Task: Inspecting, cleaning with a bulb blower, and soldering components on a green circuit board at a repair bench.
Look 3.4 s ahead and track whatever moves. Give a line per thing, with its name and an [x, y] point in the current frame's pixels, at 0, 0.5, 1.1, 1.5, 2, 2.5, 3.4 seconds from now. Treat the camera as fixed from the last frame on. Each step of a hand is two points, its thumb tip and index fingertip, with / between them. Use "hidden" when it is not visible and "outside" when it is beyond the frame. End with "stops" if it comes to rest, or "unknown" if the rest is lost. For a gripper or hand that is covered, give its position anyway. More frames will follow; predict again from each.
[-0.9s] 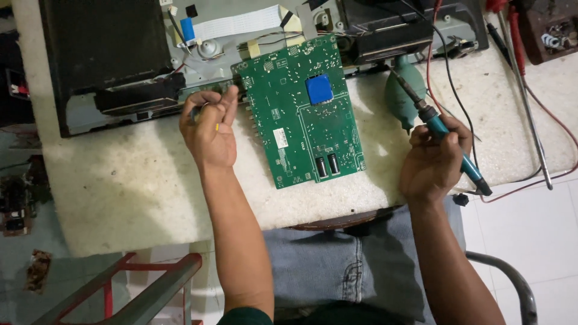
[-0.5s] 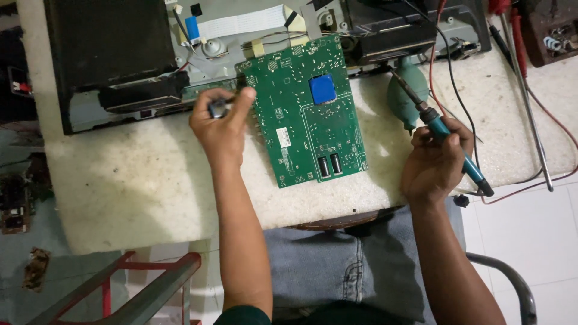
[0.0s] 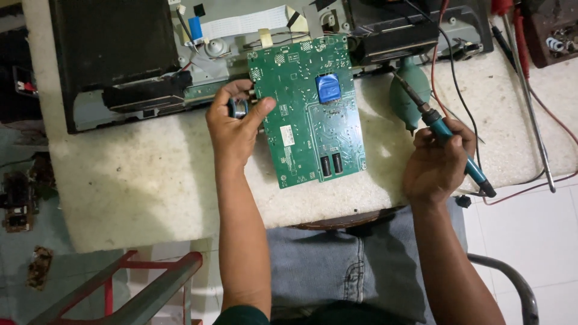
teal soldering iron: [443, 132] [442, 133] [442, 133] [442, 134] [432, 153] [429, 156] [418, 159]
blue solder wire spool: [238, 107] [238, 112] [239, 111] [239, 108] [240, 109] [271, 120] [297, 125]
left hand: [270, 101]/[250, 87] [272, 106]/[251, 89] [277, 105]/[252, 87] [271, 99]/[248, 84] [266, 96]/[246, 90] [299, 115]/[277, 104] [310, 123]/[310, 119]
right hand: [456, 140]/[451, 126] [457, 140]/[451, 127] [460, 139]/[449, 124] [459, 139]/[449, 124] [441, 154]/[434, 140] [438, 156]/[431, 143] [418, 156]/[414, 145]

